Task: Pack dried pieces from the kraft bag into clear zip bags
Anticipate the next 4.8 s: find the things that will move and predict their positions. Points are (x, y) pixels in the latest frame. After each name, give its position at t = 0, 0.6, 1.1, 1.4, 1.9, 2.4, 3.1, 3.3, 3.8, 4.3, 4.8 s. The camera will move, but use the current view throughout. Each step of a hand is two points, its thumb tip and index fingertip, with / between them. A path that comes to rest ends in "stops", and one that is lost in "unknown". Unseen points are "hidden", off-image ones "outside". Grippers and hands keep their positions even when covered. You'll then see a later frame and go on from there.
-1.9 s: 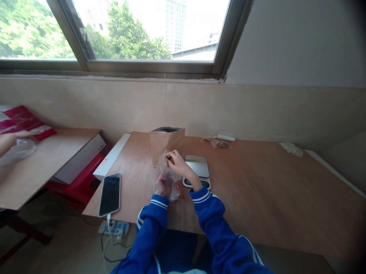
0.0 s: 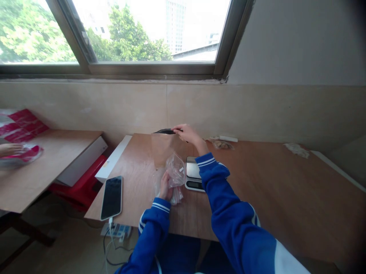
clear zip bag: (176, 170) (175, 170) (174, 170) (174, 170) (184, 173) (184, 183) (171, 183) (168, 182) stops
left hand: (170, 171)/(173, 168) (170, 171)/(173, 169) (169, 171)/(173, 168) (168, 170)/(173, 167) (168, 171)/(173, 169) (168, 168)/(169, 165) (164, 168)/(165, 170) (167, 175)/(164, 176) (166, 176)/(160, 167) (177, 187)/(175, 175) (176, 187)/(171, 175)
right hand: (174, 130)/(171, 130) (174, 111)/(171, 123) (169, 129)/(167, 129) (178, 135)/(177, 135) (191, 158)/(189, 163) (193, 163)/(188, 168) (184, 166)/(179, 168) (177, 165)/(175, 167) (210, 191)/(205, 185) (208, 193)/(202, 185) (210, 194)/(206, 183)

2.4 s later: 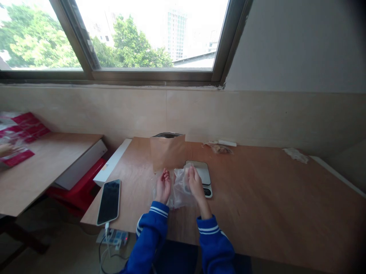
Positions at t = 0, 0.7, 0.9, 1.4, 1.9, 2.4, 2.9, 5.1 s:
clear zip bag: (182, 187) (169, 188) (166, 187) (168, 189) (165, 188) (166, 189) stops
left hand: (167, 172)/(168, 169) (162, 172)/(164, 174) (165, 179)/(162, 180) (164, 180)/(158, 171) (175, 192)/(173, 179) (174, 191)/(169, 180) (174, 176)/(170, 166) unknown
right hand: (191, 168)/(186, 172) (182, 170)/(178, 172) (176, 169)/(174, 171) (208, 196)/(203, 190) (207, 199)/(201, 190) (209, 199)/(204, 188) (226, 196)/(221, 191) (227, 195)/(223, 193)

